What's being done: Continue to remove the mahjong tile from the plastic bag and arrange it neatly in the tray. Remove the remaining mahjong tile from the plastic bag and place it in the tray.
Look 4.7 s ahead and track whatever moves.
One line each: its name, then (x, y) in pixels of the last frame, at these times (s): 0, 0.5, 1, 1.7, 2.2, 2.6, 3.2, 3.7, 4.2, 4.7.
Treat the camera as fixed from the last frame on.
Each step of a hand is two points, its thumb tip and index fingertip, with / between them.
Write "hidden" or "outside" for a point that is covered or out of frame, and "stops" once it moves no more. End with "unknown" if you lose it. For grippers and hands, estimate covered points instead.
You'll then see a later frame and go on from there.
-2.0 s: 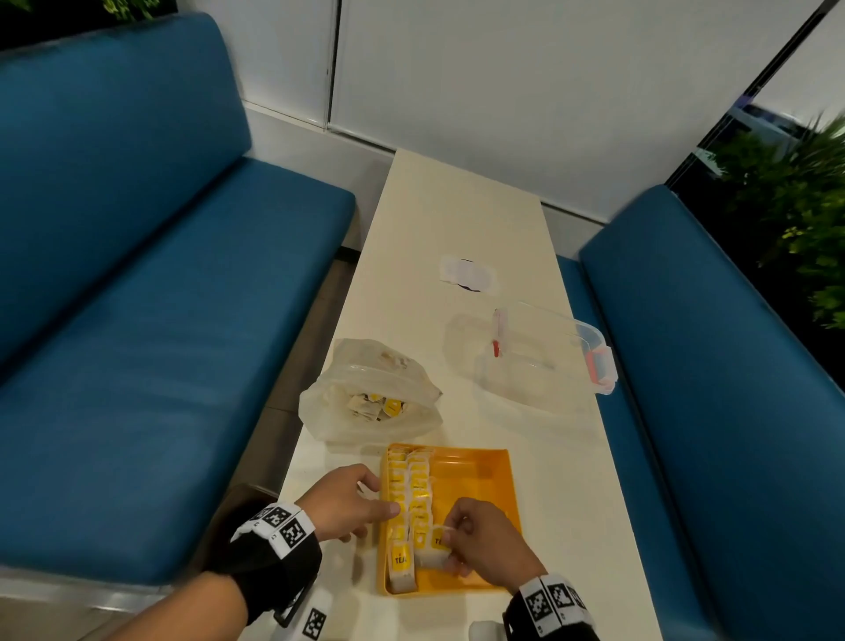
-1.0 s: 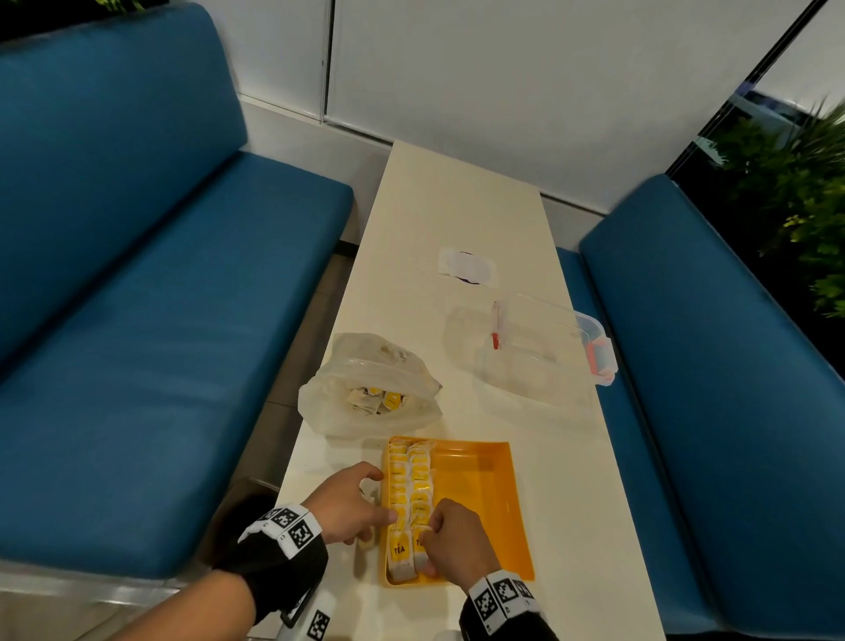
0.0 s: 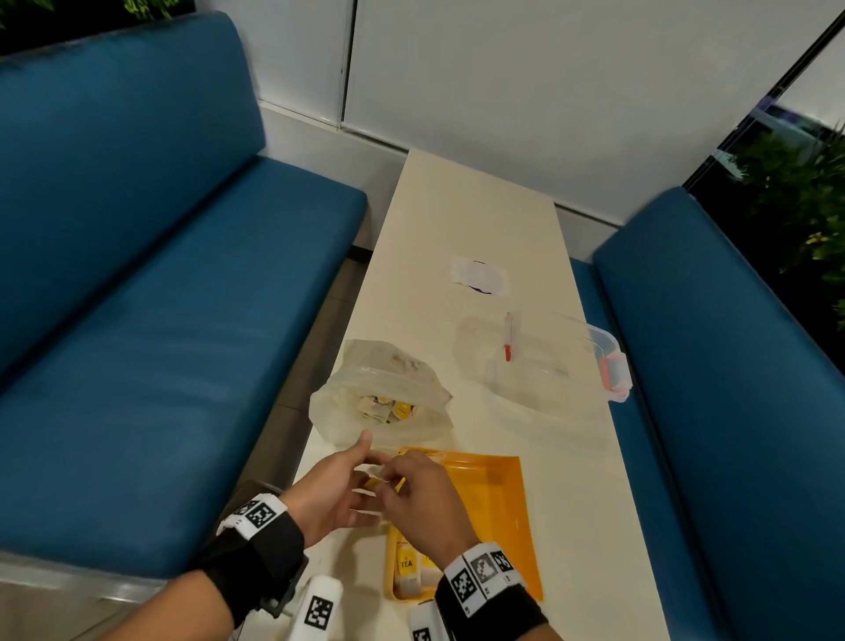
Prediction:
translucent plastic bag: (380, 395) (380, 395) (380, 395) (380, 395) (380, 395) (380, 395) (392, 367) (389, 372) (392, 366) (392, 365)
yellow-tagged tea bag tile: (374, 485) (400, 466) (428, 477) (433, 571) stops
left hand: (374, 435)/(397, 465) (402, 480)/(402, 480) (389, 479)/(387, 483) (408, 527)/(415, 494) (407, 530)/(415, 497) (381, 426)/(400, 427) (385, 413)/(376, 361) (398, 409)/(397, 397) (401, 398)/(398, 399) (403, 399)/(402, 395)
right hand: (379, 483)/(372, 473) (402, 458)/(405, 459) (439, 473)/(440, 473) (442, 578)/(441, 563) (424, 585)/(443, 541) (432, 471)/(463, 461) (452, 379)/(446, 366) (446, 379)/(433, 369) (439, 395)/(429, 381) (438, 396)/(427, 383)

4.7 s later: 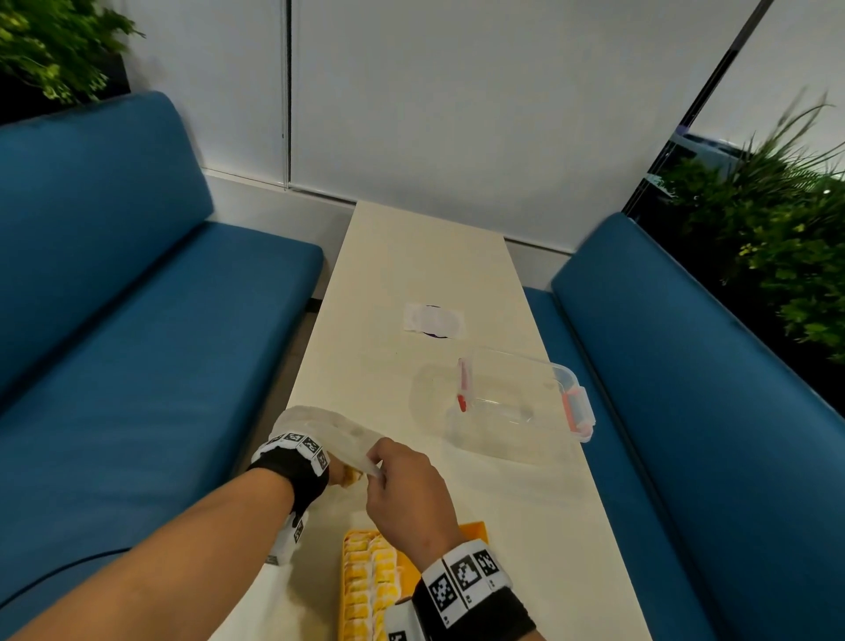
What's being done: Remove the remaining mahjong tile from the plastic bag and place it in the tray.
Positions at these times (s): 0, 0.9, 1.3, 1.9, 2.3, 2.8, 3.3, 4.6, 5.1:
translucent plastic bag: (330, 437) (340, 437) (346, 439) (345, 454) (330, 482) stops
bunch of tea bag tiles: hidden hidden (360, 459) (339, 470) (331, 550) (327, 582) (321, 592) (342, 590) (340, 582)
yellow-tagged tea bag tile: hidden hidden hidden hidden hidden hidden hidden (412, 511) (384, 590)
left hand: (346, 474)/(346, 469) (341, 461)/(346, 413) (342, 462)/(337, 432) (355, 470)/(361, 448) (341, 517)/(362, 514) (329, 540)/(357, 546) (329, 545)/(351, 551) (346, 548)/(371, 555) (342, 542)/(369, 545)
right hand: (375, 472)/(364, 457) (394, 461)/(383, 452) (404, 441)/(396, 440) (404, 450)/(399, 447) (358, 552)/(347, 524) (343, 599)/(339, 577) (345, 591)/(343, 591) (416, 511)/(417, 497) (386, 585)/(390, 567)

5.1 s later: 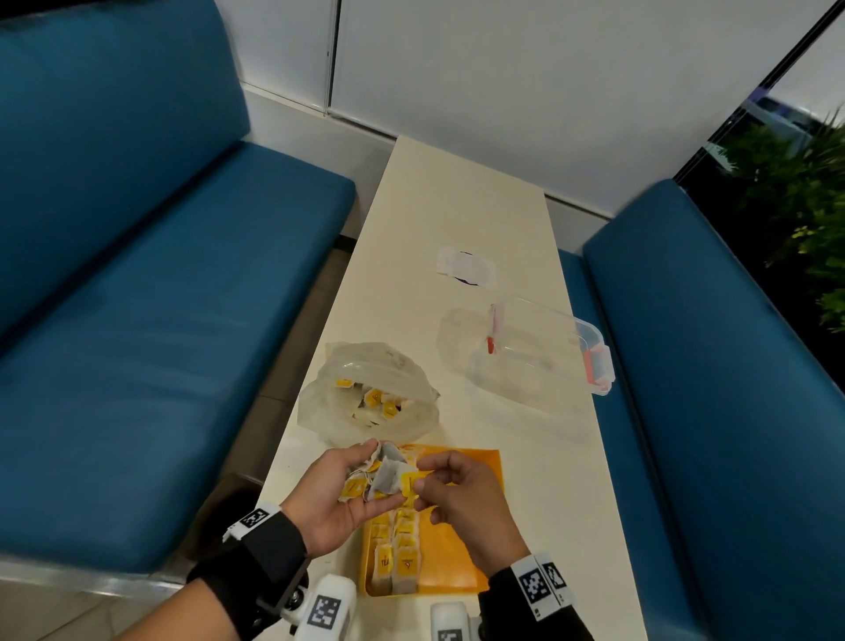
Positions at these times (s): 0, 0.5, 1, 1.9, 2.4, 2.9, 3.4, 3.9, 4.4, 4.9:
yellow plastic tray: (436, 519) (436, 519) (436, 519) (436, 519) (429, 524) (410, 544) stops
bunch of tea bag tiles: (375, 476) (364, 485) (359, 506) (366, 509) (361, 509) (344, 508) (358, 497) (364, 480) (347, 483) (347, 487)
yellow-tagged tea bag tile: (413, 486) (418, 463) (441, 479) (424, 457) (420, 457) (405, 474) stops
yellow-tagged tea bag tile: hidden hidden hidden hidden hidden hidden (369, 510) (380, 495) (419, 466) (430, 504)
left hand: (379, 444)/(400, 451) (366, 454)/(387, 459) (367, 479)/(380, 486) (378, 486)/(385, 493) (371, 487)/(379, 493) (356, 482)/(369, 488) (356, 463)/(379, 474) (361, 453)/(388, 457) (351, 457)/(370, 454) (351, 464)/(369, 466)
right hand: (415, 483)/(420, 470) (437, 467)/(441, 465) (463, 474)/(444, 473) (437, 451)/(431, 447) (428, 449)/(423, 441) (411, 464)/(410, 455) (414, 483)/(418, 474) (374, 491)/(388, 496) (424, 473)/(424, 472) (440, 502)/(441, 498)

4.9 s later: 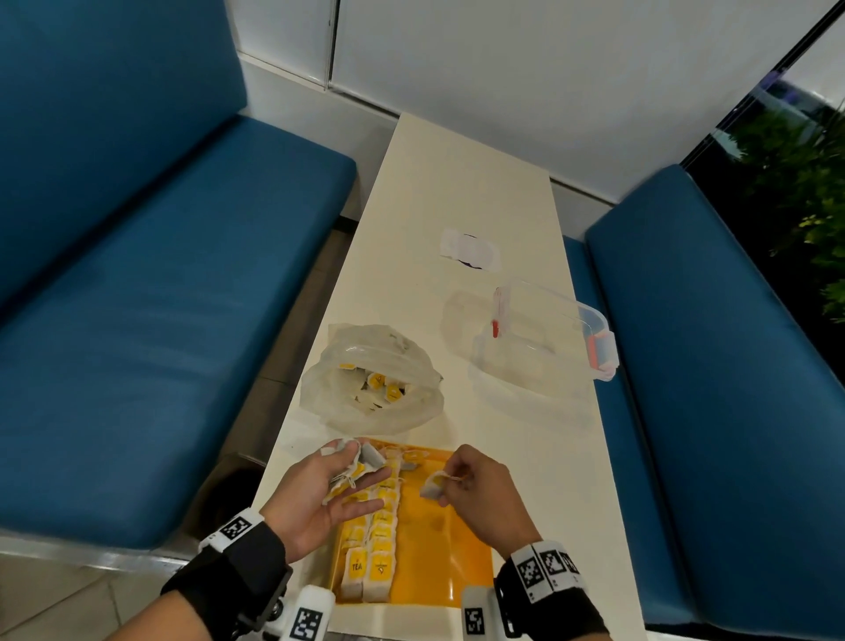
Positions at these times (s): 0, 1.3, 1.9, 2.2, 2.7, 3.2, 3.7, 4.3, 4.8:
yellow-tagged tea bag tile: (434, 485) (416, 467) (410, 469) (410, 468) (410, 466) (410, 464) (410, 464) hidden hidden
yellow-tagged tea bag tile: hidden hidden hidden hidden hidden (415, 451) (423, 480) (411, 473) (412, 473)
left hand: (357, 445)/(374, 447) (355, 446)/(370, 446) (357, 446)/(374, 450) (360, 440)/(379, 447) (363, 429)/(389, 443) stops
right hand: (444, 483)/(446, 480) (422, 472)/(417, 468) (408, 458)/(421, 476) (406, 454)/(407, 454) (392, 478)/(376, 457) (426, 448)/(419, 445) (435, 476)/(434, 475) (418, 473)/(420, 471) (423, 470)/(430, 463)

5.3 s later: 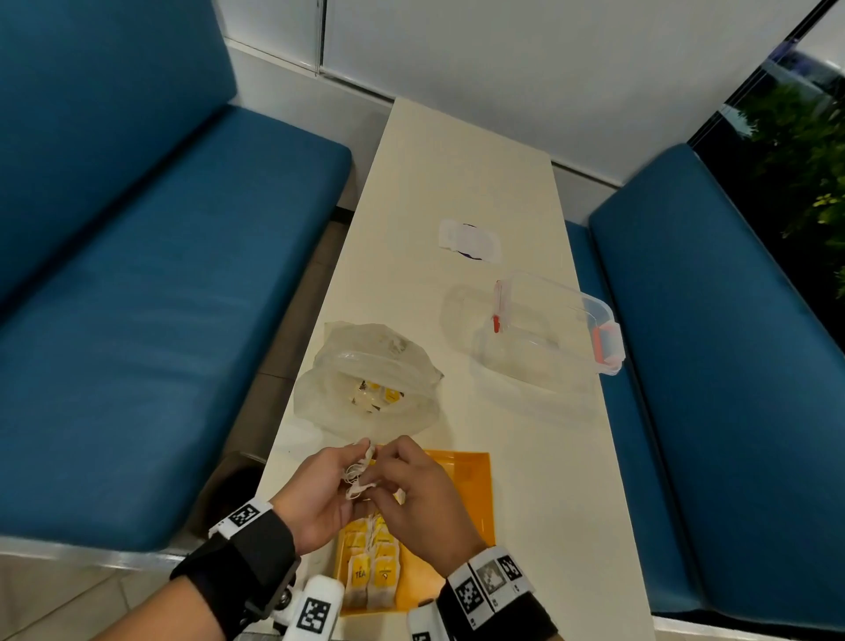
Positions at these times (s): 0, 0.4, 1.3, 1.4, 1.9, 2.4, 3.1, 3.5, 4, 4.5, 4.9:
bunch of tea bag tiles: (357, 474) (361, 463) (358, 463) (357, 463) (357, 462) (358, 462) (373, 459) (370, 454) hidden hidden hidden
yellow-tagged tea bag tile: (363, 489) (409, 473) (415, 502) (415, 500) (425, 497) (412, 495) hidden hidden (409, 483) stops
yellow-tagged tea bag tile: hidden hidden hidden hidden hidden hidden hidden (385, 461) (420, 498) (413, 472) (405, 471)
yellow-tagged tea bag tile: hidden hidden hidden hidden hidden hidden hidden hidden (359, 457) (384, 477) (382, 471)
left hand: (369, 442)/(393, 456) (364, 442)/(384, 453) (361, 442)/(383, 452) (362, 442)/(382, 451) (362, 441)/(383, 452) (361, 442)/(383, 453) (375, 434)/(405, 448) (362, 429)/(390, 437) (356, 433)/(383, 441) (390, 457)/(414, 475) (388, 449)/(413, 463)
right hand: (372, 487)/(358, 479) (414, 465)/(420, 462) (421, 505)/(423, 497) (419, 501)/(422, 493) (438, 492)/(435, 489) (419, 486)/(420, 481) (386, 461)/(380, 474) (390, 470)/(402, 470) (438, 496)/(449, 497) (424, 477)/(433, 478) (423, 471)/(424, 461)

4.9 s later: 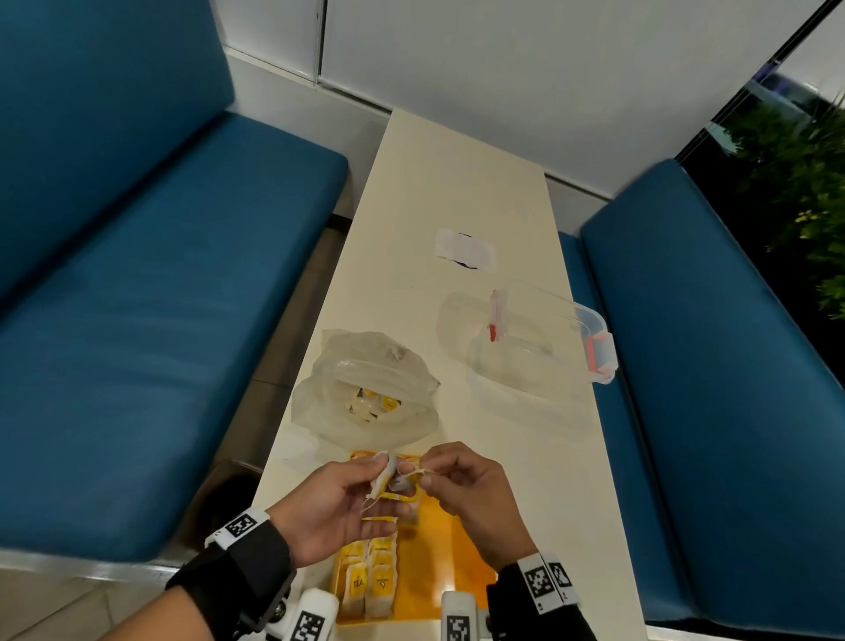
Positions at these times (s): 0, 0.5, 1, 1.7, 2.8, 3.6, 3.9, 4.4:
yellow-tagged tea bag tile: (405, 478) (429, 511) (409, 516) (408, 508) stops
yellow-tagged tea bag tile: (382, 478) (357, 463) (355, 472) (357, 470) (382, 463) (401, 479) (406, 471) (422, 533)
left hand: (388, 457)/(412, 470) (362, 443)/(381, 459) (363, 449)/(382, 463) (371, 455)/(382, 462) (375, 461)/(382, 441) (400, 497)/(412, 451) (412, 482)/(394, 484) (366, 500)/(358, 471)
right hand: (423, 479)/(424, 468) (434, 501)/(435, 500) (416, 515)/(413, 506) (405, 478)/(409, 463) (387, 495)/(375, 492) (415, 481)/(423, 481) (406, 472)/(412, 469) (433, 527)/(430, 525)

